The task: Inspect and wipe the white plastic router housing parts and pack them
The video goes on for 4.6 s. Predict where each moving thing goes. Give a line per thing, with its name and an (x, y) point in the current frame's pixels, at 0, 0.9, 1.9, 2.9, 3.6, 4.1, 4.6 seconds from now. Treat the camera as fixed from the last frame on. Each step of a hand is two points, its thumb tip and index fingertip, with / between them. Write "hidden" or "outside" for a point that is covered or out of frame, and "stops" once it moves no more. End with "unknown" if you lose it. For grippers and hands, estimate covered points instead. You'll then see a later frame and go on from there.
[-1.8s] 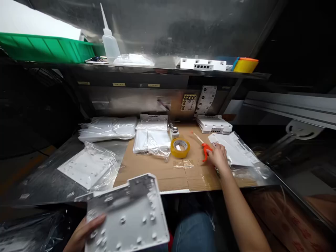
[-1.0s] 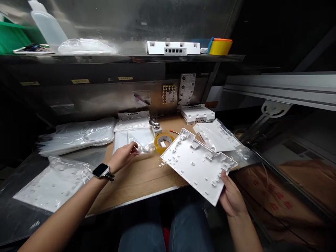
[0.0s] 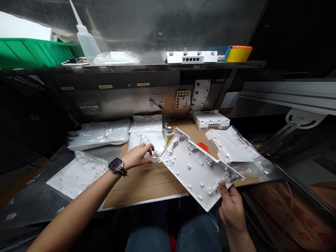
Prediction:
white plastic router housing: (200, 169) (189, 170) (177, 170) (172, 162) (174, 168) (168, 170) (106, 204)
clear plastic bag: (151, 151) (155, 148) (152, 149) (150, 151) (162, 151) (174, 171) (113, 216)
left hand: (153, 162)/(153, 154) (160, 153)/(155, 147) (142, 137)/(150, 137) (143, 135)/(149, 139) (155, 147)/(168, 138) (190, 207)/(195, 163) (106, 200)/(121, 180)
right hand: (219, 180)/(216, 169) (203, 181)/(200, 177) (186, 184)/(188, 173) (181, 178)/(183, 169) (185, 173)/(185, 168) unknown

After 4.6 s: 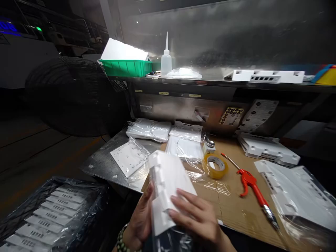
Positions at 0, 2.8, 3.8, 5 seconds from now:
white plastic router housing: (169, 189) (131, 155) stops
white plastic router housing: hidden (195, 177) (209, 191) (203, 192)
clear plastic bag: (170, 202) (132, 163) stops
right hand: (181, 222)/(173, 214) (250, 202)/(254, 188) (244, 211)/(247, 197) (261, 241)/(244, 218)

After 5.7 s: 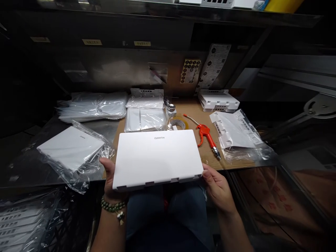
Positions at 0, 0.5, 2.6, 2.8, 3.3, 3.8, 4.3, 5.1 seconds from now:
white plastic router housing: (158, 159) (160, 158) (117, 146) (128, 146) (131, 146) (123, 153) (130, 158) (134, 171)
small white wipe: hidden hidden (107, 183) (107, 189) (122, 180) (180, 146) (180, 147) (179, 133)
left hand: (101, 156)/(136, 144) (128, 151)/(128, 149) (110, 143)/(124, 129) (115, 145)/(127, 133) (117, 150)/(125, 135) (88, 168)/(91, 139) (92, 172)/(88, 145) (100, 184)/(95, 156)
right hand: (203, 170)/(194, 161) (200, 168)/(195, 158) (118, 183)/(107, 174) (117, 188)/(106, 185) (127, 184)/(117, 181) (186, 149)/(181, 144) (185, 153)/(179, 150) (185, 133)/(181, 128)

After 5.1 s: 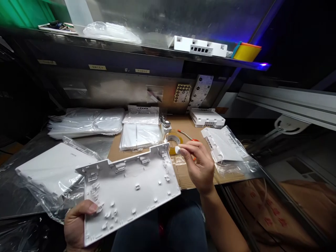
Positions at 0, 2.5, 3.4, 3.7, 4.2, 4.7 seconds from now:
orange air blow gun: (195, 141) (176, 204) outside outside (204, 146) (207, 148)
white plastic router housing: (130, 190) outside outside outside (149, 219) (200, 190)
left hand: (93, 209)/(90, 176) outside outside unknown
right hand: (183, 150)/(179, 146) (182, 209)/(170, 213) outside outside (199, 144)/(203, 140) (229, 190)/(219, 188)

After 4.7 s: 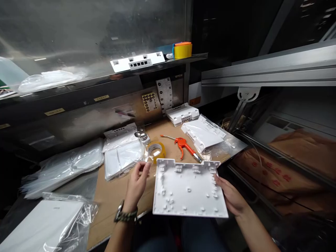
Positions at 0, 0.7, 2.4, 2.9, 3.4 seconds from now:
white plastic router housing: (189, 188) (185, 167) hidden hidden (159, 181)
clear plastic bag: (134, 155) (131, 169) (137, 172) (140, 172) (143, 172)
left hand: (152, 166)/(149, 168) (132, 174)/(122, 177) (134, 176)/(135, 174) unknown
right hand: (212, 177)/(206, 178) (208, 165)/(202, 164) unknown

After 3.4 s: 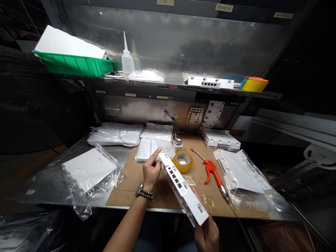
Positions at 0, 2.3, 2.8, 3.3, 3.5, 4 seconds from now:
white plastic router housing: (183, 189) (328, 185) (311, 216) (294, 248) outside (284, 243)
clear plastic bag: (167, 172) outside (325, 238) outside outside outside
right hand: (196, 214)/(193, 197) outside unknown

